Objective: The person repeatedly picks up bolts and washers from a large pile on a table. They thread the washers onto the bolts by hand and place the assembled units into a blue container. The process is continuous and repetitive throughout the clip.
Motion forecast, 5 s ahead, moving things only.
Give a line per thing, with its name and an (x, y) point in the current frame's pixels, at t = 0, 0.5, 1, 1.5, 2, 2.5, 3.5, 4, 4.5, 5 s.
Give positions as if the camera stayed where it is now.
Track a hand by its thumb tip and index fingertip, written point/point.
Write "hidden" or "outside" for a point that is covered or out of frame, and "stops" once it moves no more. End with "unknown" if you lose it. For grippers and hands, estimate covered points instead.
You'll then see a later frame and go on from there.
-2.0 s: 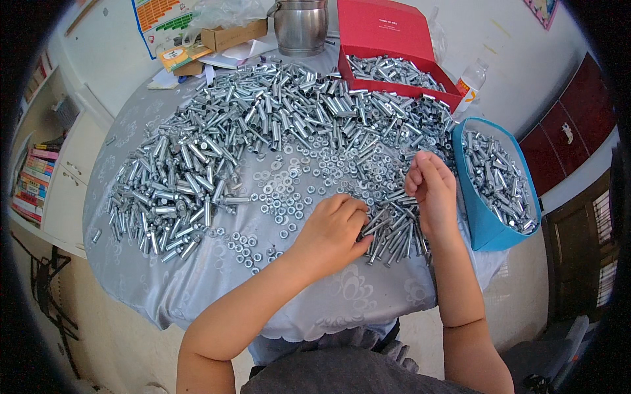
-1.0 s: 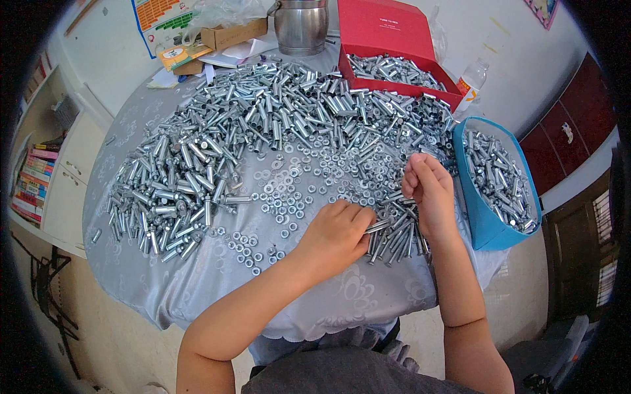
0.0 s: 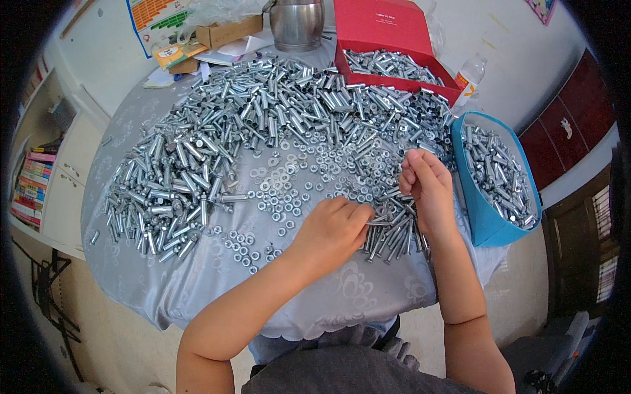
silver bolt: (376, 223) (373, 204) (323, 177) (327, 172) (313, 176) (336, 172) (338, 187) (333, 180) (331, 180) (343, 194)
silver metal sleeve: hidden hidden hidden hidden (417, 137) (403, 155) (366, 188) (362, 184) (359, 187) (356, 193)
left hand: (363, 229)/(365, 220) (363, 208)/(359, 200) (314, 168)/(317, 172) (311, 168)/(315, 173) (306, 171)/(310, 177) (323, 166)/(326, 171) (333, 179)/(332, 180) (312, 165)/(313, 167) (309, 164)/(309, 166) (358, 203)/(354, 190)
right hand: (413, 152)/(406, 164) (417, 150)/(409, 161) (404, 167)/(408, 159) (412, 163)/(413, 161) (427, 153)/(425, 137) (407, 162)/(409, 151) (380, 188)/(375, 179) (375, 187)/(374, 175) (372, 196)/(370, 183) (372, 192)/(374, 179)

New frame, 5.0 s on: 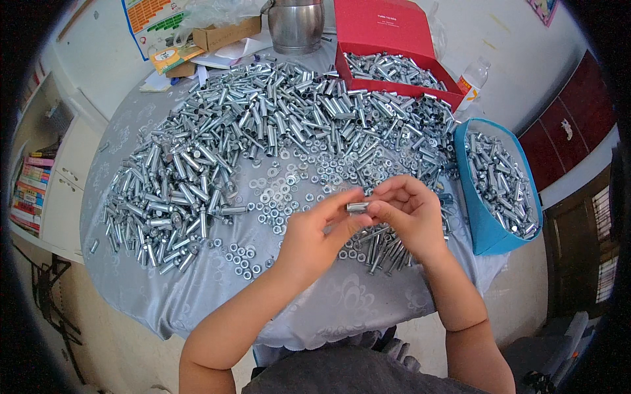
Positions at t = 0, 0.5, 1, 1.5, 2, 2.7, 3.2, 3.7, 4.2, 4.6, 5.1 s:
silver bolt: (345, 208) (354, 210) (315, 193) (321, 191) (341, 201) (346, 205) (332, 190) (333, 192) (338, 196) (343, 199) (347, 206)
silver metal sleeve: (358, 207) (357, 209) (316, 193) (321, 191) (340, 201) (347, 205) (330, 190) (333, 192) (338, 196) (344, 199) (348, 206)
left hand: (360, 218)/(356, 203) (352, 211)/(344, 219) (302, 174)/(305, 208) (305, 174)/(307, 207) (328, 183)/(329, 214) (336, 190)/(333, 220) (316, 174)/(315, 208) (320, 174)/(317, 210) (326, 178)/(330, 206) (333, 181)/(335, 209) (336, 188)/(340, 218)
right hand: (374, 206)/(376, 192) (369, 220)/(367, 208) (371, 215)/(372, 206) (355, 214)/(351, 198) (366, 209)/(368, 198) (365, 209)/(365, 199) (372, 195)/(367, 183) (368, 199)/(368, 192) (368, 204)/(367, 191) (367, 204)/(371, 195) (375, 211)/(376, 200)

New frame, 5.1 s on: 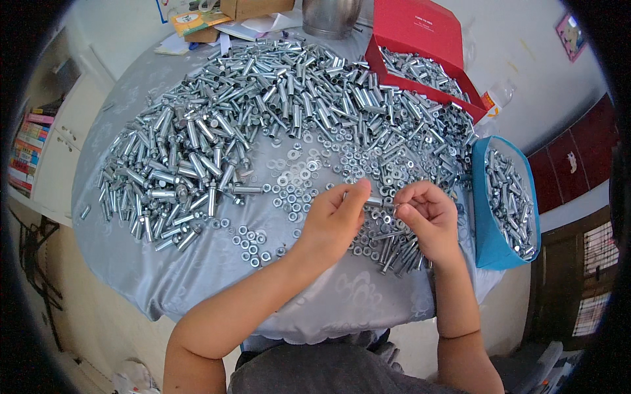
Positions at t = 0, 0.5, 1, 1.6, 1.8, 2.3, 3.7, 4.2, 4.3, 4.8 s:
silver bolt: (373, 202) (373, 202) (373, 204) (349, 187) (350, 189) (367, 201) (369, 208) stops
silver metal sleeve: (374, 202) (372, 202) (371, 204) (347, 187) (348, 189) (365, 200) (369, 208) (373, 213) stops
flat silver washer: (392, 205) (391, 201) (387, 205) (358, 184) (358, 186) (374, 201) (378, 210) (383, 216) stops
left hand: (364, 182)/(363, 213) (366, 183)/(358, 211) (366, 186)/(349, 217) (341, 173)/(329, 206) (343, 175)/(331, 207) (358, 186)/(346, 213) (360, 186)/(359, 218) stops
right hand: (399, 210)/(401, 200) (395, 203)/(397, 191) (400, 209)/(402, 194) (396, 205)/(394, 196) (383, 220)/(385, 208) (393, 210)/(391, 198) (384, 223)/(390, 209) (385, 230)/(392, 210) stops

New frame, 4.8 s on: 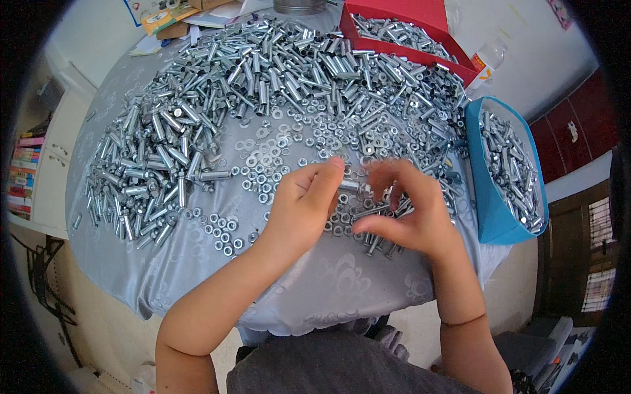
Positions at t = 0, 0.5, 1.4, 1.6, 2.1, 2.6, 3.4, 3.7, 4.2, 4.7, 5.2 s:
silver bolt: (349, 185) (349, 186) (352, 189) (359, 197) (359, 200) (336, 157) hidden hidden hidden hidden hidden
silver metal sleeve: (349, 185) (349, 186) (352, 189) (359, 197) (359, 200) (336, 157) hidden hidden hidden hidden hidden
flat silver washer: (361, 187) (360, 188) (364, 192) (371, 198) hidden hidden hidden hidden hidden hidden hidden
silver hex nut: (368, 188) (367, 190) (368, 194) (378, 199) hidden hidden hidden hidden hidden hidden hidden
silver bolt: hidden hidden hidden hidden hidden hidden (376, 211) (376, 211) (378, 210) (353, 191) (334, 159)
silver metal sleeve: hidden hidden hidden hidden hidden hidden hidden hidden hidden (426, 124) (390, 142)
left hand: (335, 159)/(332, 198) (335, 159)/(333, 200) (341, 163)/(339, 202) (345, 171)/(339, 206) (371, 211)/(344, 202) (343, 165)/(331, 169) (236, 112)/(314, 137) (345, 172)/(349, 175) (363, 219)/(367, 209) (364, 192)/(359, 174) (330, 150)/(342, 146)
right hand: (363, 207)/(369, 181) (363, 206)/(368, 183) (361, 208)/(373, 189) (362, 214)/(376, 199) (381, 170)/(399, 214) (419, 139)/(421, 174) (469, 123)/(462, 140) (444, 133)/(448, 127) (437, 146)/(443, 132) (432, 140)/(434, 124) (410, 153)/(406, 144)

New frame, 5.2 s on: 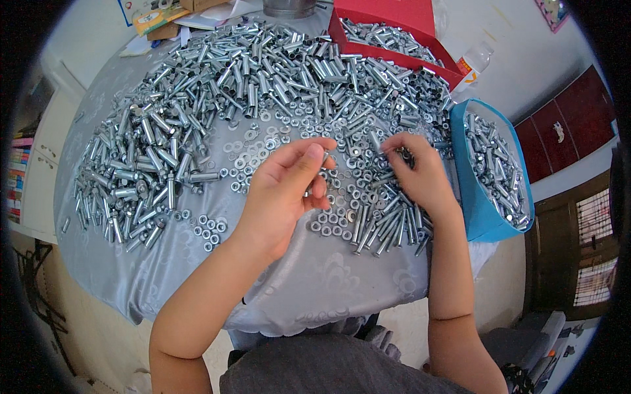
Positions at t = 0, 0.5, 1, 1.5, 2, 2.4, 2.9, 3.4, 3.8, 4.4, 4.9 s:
silver bolt: (323, 160) (337, 163) (306, 180) (336, 189) (329, 191) hidden hidden hidden hidden hidden hidden
silver metal sleeve: (377, 144) (381, 152) (349, 175) (350, 188) hidden hidden hidden hidden hidden hidden hidden
left hand: (319, 151)/(330, 148) (333, 163)/(336, 158) (336, 171)/(332, 164) (336, 174)/(335, 176) (358, 184)/(350, 195) (325, 156)/(329, 169) (315, 146)/(323, 162) (319, 149)/(327, 164) (325, 155)/(330, 170) (331, 163)/(336, 178) (341, 178)/(343, 194)
right hand: (396, 154)/(392, 145) (386, 157)/(383, 147) (357, 186)/(358, 170) (349, 200)/(349, 179) (350, 203)/(350, 186) (346, 207)/(345, 176) (348, 202)/(347, 179) (355, 211)/(349, 194) (351, 208)/(347, 194) (347, 199)/(350, 188) (354, 188)/(354, 176)

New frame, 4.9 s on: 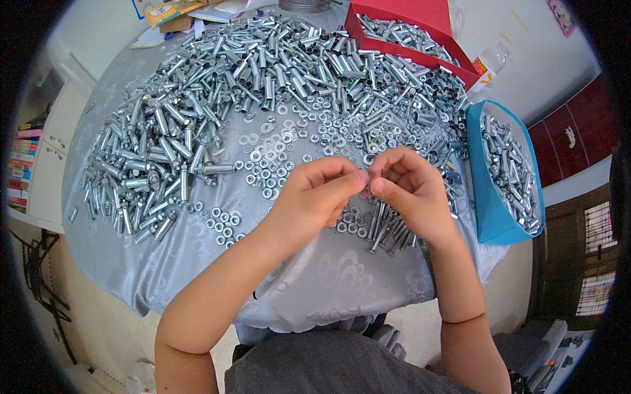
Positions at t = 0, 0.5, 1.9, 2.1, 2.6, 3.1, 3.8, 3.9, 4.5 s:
left hand: (360, 174)/(361, 190) (365, 169)/(362, 185) (335, 154)/(349, 174) (336, 155)/(349, 175) (329, 152)/(341, 171) (337, 155)/(346, 174) (345, 161)/(351, 181) (349, 166)/(355, 186) (358, 179)/(363, 194)
right hand: (372, 184)/(373, 172) (367, 186)/(368, 173) (364, 185)/(357, 170) (360, 187)/(354, 169) (368, 182)/(367, 167) (371, 181)/(371, 177) (372, 174)/(371, 160) (371, 175)/(370, 157) (372, 182)/(373, 164)

